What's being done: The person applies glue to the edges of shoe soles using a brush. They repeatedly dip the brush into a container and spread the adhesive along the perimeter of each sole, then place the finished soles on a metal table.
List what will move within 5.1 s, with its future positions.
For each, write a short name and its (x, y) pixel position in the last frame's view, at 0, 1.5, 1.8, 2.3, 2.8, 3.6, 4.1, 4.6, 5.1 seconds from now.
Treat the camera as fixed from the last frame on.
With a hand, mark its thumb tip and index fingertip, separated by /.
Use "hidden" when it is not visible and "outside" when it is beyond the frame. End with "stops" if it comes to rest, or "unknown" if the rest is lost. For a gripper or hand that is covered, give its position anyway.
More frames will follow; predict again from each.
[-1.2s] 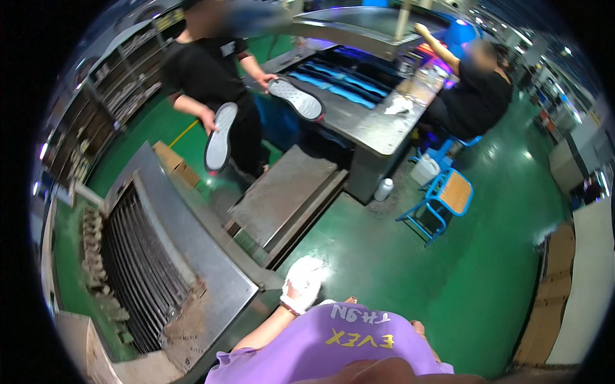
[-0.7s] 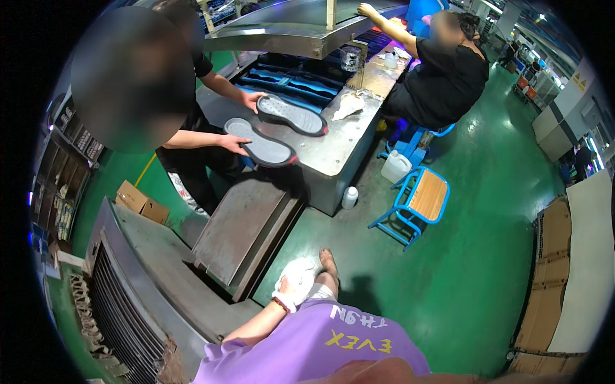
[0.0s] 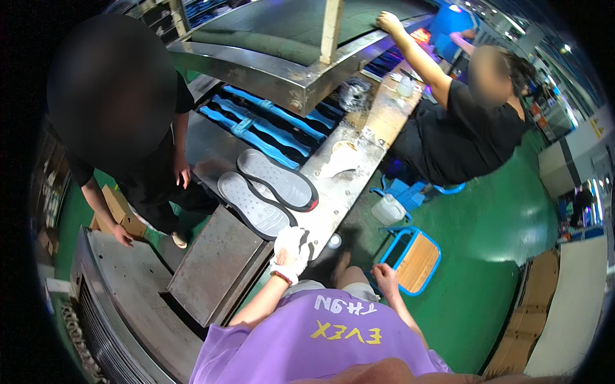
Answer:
grey, black and red shoe sole: (278, 180) (278, 180) (278, 180) (278, 180) (278, 180) (278, 180) (278, 180) (288, 183) (296, 192)
small glue brush: hidden (336, 148) (339, 147) (359, 139) (377, 154) (382, 172) (377, 175) (368, 166) (344, 150)
white cloth rag: (340, 158) (340, 158) (340, 158) (340, 168) (317, 188) (219, 208) (297, 237) (313, 225) (305, 236)
left hand: (305, 246)/(303, 233) (349, 180)/(330, 170) (343, 171)/(336, 165) (340, 173)/(335, 172) (304, 181)/(305, 181) (219, 218)/(211, 218) (287, 227)/(296, 225) (301, 210)/(305, 214) (309, 218)/(294, 231)
right hand: (376, 267)/(374, 266) (342, 143)/(341, 145) (343, 141)/(341, 143) (366, 136)/(362, 139) (382, 149)/(380, 152) (386, 168)/(381, 167) (383, 169)/(378, 167) (372, 163)/(367, 159) (347, 155)/(343, 146)

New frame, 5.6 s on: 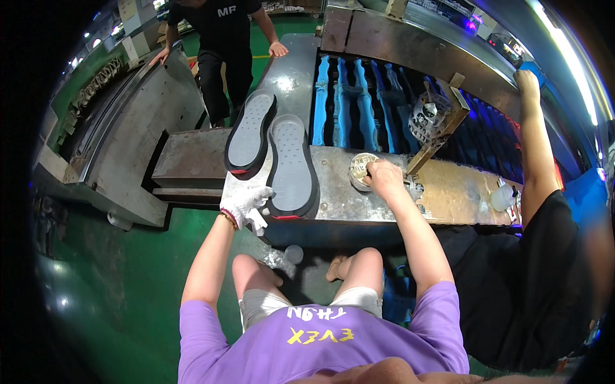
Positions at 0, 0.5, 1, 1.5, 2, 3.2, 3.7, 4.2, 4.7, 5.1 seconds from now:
grey, black and red shoe sole: (292, 165) (283, 165) (239, 134) (267, 134) (272, 146) (273, 155) (277, 153) (278, 156) (285, 155) (283, 155)
small glue brush: (369, 169) (374, 170) (375, 186) (335, 217) (336, 219) (330, 234) (332, 239) (338, 231) stops
white cloth rag: (257, 221) (269, 232) (251, 215) (260, 220) (260, 225) (258, 228) stops
left hand: (270, 191)/(270, 187) (277, 202)/(277, 203) (280, 197)/(270, 189) (293, 207)/(282, 200) (296, 214)/(286, 206) (294, 217)/(276, 206) (296, 220)/(274, 206) (295, 221)/(281, 210) (299, 222)/(283, 205) (299, 224)/(277, 202)
right hand: (364, 179)/(370, 173) (373, 177)/(375, 164) (376, 192)/(383, 180) (336, 223)/(341, 210) (337, 223)/(342, 211) (335, 241)/(335, 227) (337, 244)/(337, 231) (342, 238)/(345, 224) stops

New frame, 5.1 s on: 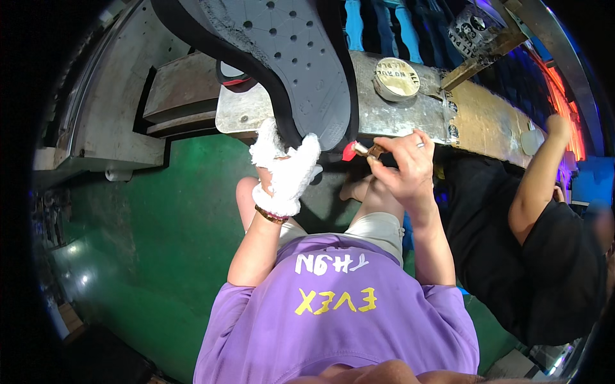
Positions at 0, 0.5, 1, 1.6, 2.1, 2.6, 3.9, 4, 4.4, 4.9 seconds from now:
grey, black and red shoe sole: (291, 53) (278, 58) (279, 62) (205, 74) (496, 206) (533, 113) stops
grey, black and red shoe sole: (234, 75) (234, 75) (234, 75) (234, 75) (234, 75) (234, 75) (264, 79) (261, 79) (264, 71) (251, 23)
small glue brush: (369, 151) (385, 150) (362, 181) (377, 189) (364, 197) (354, 203) (398, 82) (393, 84) (404, 83) (390, 110)
white cloth rag: (263, 150) (255, 151) (259, 154) (246, 162) (360, 229) (440, 147) (244, 165) (243, 164) (254, 159) (257, 137)
left hand: (314, 137)/(284, 112) (307, 134)/(286, 109) (304, 134)/(287, 114) (198, 105)/(233, 98) (397, 196)/(390, 188) (464, 141)/(456, 144) (238, 128)/(245, 125) (239, 125)/(248, 120) (255, 124)/(257, 119) (295, 113)/(275, 98)
right hand: (373, 160)/(379, 142) (387, 160)/(396, 143) (371, 186)/(377, 170) (383, 192)/(390, 182) (356, 207)/(362, 201) (355, 203)/(359, 196) (396, 90)/(400, 79) (395, 91)/(398, 81) (407, 89)/(406, 72) (395, 117)/(404, 104)

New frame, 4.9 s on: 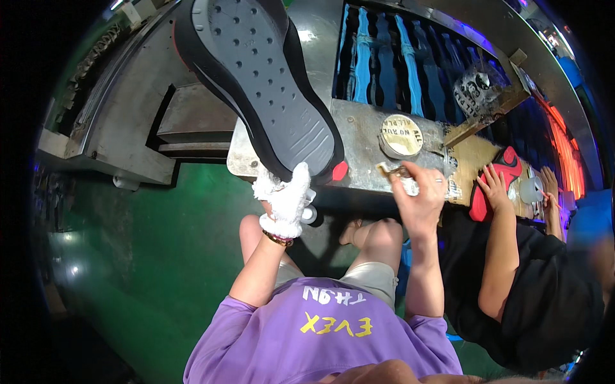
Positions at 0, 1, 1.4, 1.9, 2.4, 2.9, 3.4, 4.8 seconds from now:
grey, black and red shoe sole: (269, 94) (277, 104) (280, 103) (287, 103) (288, 106) (289, 109) (292, 112) (302, 124)
small glue brush: (392, 171) (368, 184) (372, 184) (358, 195) (357, 206) (362, 198) stops
white cloth rag: (266, 186) (274, 203) (272, 202) (272, 201) (271, 201) (271, 205) (272, 204) (275, 208)
left hand: (303, 167)/(286, 150) (316, 185)/(303, 174) (314, 185)/(300, 170) (316, 188)/(303, 176) (315, 188)/(300, 174) (315, 197)/(302, 180) (316, 190)/(300, 174) (315, 192)/(312, 189)
right hand: (396, 178)/(405, 165) (368, 193)/(378, 177) (373, 193)/(383, 178) (362, 203)/(368, 187) (362, 212)/(366, 196) (366, 206)/(373, 191) (372, 202)/(379, 187) (369, 203)/(379, 191)

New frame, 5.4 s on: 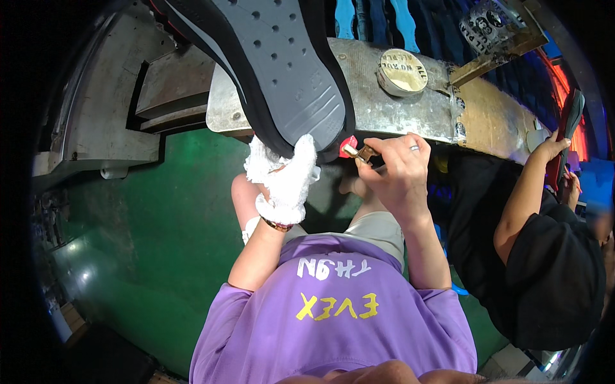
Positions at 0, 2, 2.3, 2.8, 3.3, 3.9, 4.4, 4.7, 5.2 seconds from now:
grey, black and red shoe sole: (281, 58) (210, 79) (193, 87) (229, 78) (235, 73) (218, 72) (192, 99) (202, 114) (206, 128)
small glue brush: (359, 153) (370, 177) (362, 189) (388, 168) (443, 96) (421, 73) (434, 82) stops
white cloth rag: (259, 161) (233, 163) (215, 163) (251, 169) (232, 168) (240, 168) (255, 169) (261, 183) (247, 125)
left hand: (311, 143)/(294, 128) (205, 111)/(217, 115) (184, 117)/(207, 114) (208, 109)/(243, 104) (200, 106)/(241, 99) (195, 110)/(228, 102) (199, 130)/(207, 128) (214, 142)/(236, 128) (228, 149)/(250, 130)
right hand: (364, 160)/(372, 143) (371, 178)/(379, 167) (362, 189)/(368, 179) (391, 170)/(400, 157) (449, 97)/(446, 95) (424, 68)/(428, 72) (291, 186)/(291, 160) (263, 201)/(258, 188) (290, 108)/(292, 86)

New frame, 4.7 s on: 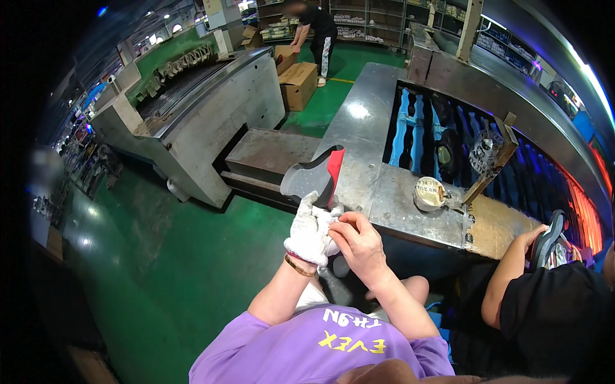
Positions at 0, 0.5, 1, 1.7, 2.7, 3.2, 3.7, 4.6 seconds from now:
grey, black and red shoe sole: (314, 178) (311, 187) (310, 183) (305, 188) (298, 189) (298, 192) (298, 193) (283, 192)
white cloth rag: (332, 227) (348, 184) (331, 217) (331, 217) (317, 204) (318, 214) (318, 216) (295, 216)
left hand: (314, 196)/(329, 194) (319, 204)/(334, 199) (320, 206)/(332, 201) (309, 207)/(324, 204) (305, 210)/(311, 212) (307, 211)/(314, 210) (300, 211)/(308, 210) (307, 222)/(311, 214)
right hand: (330, 236)/(333, 224) (367, 183)/(370, 174) (342, 220)/(343, 210) (339, 214)/(343, 206) (320, 209)/(321, 196) (328, 221)/(320, 206) (327, 221)/(319, 207) (302, 229)/(292, 217)

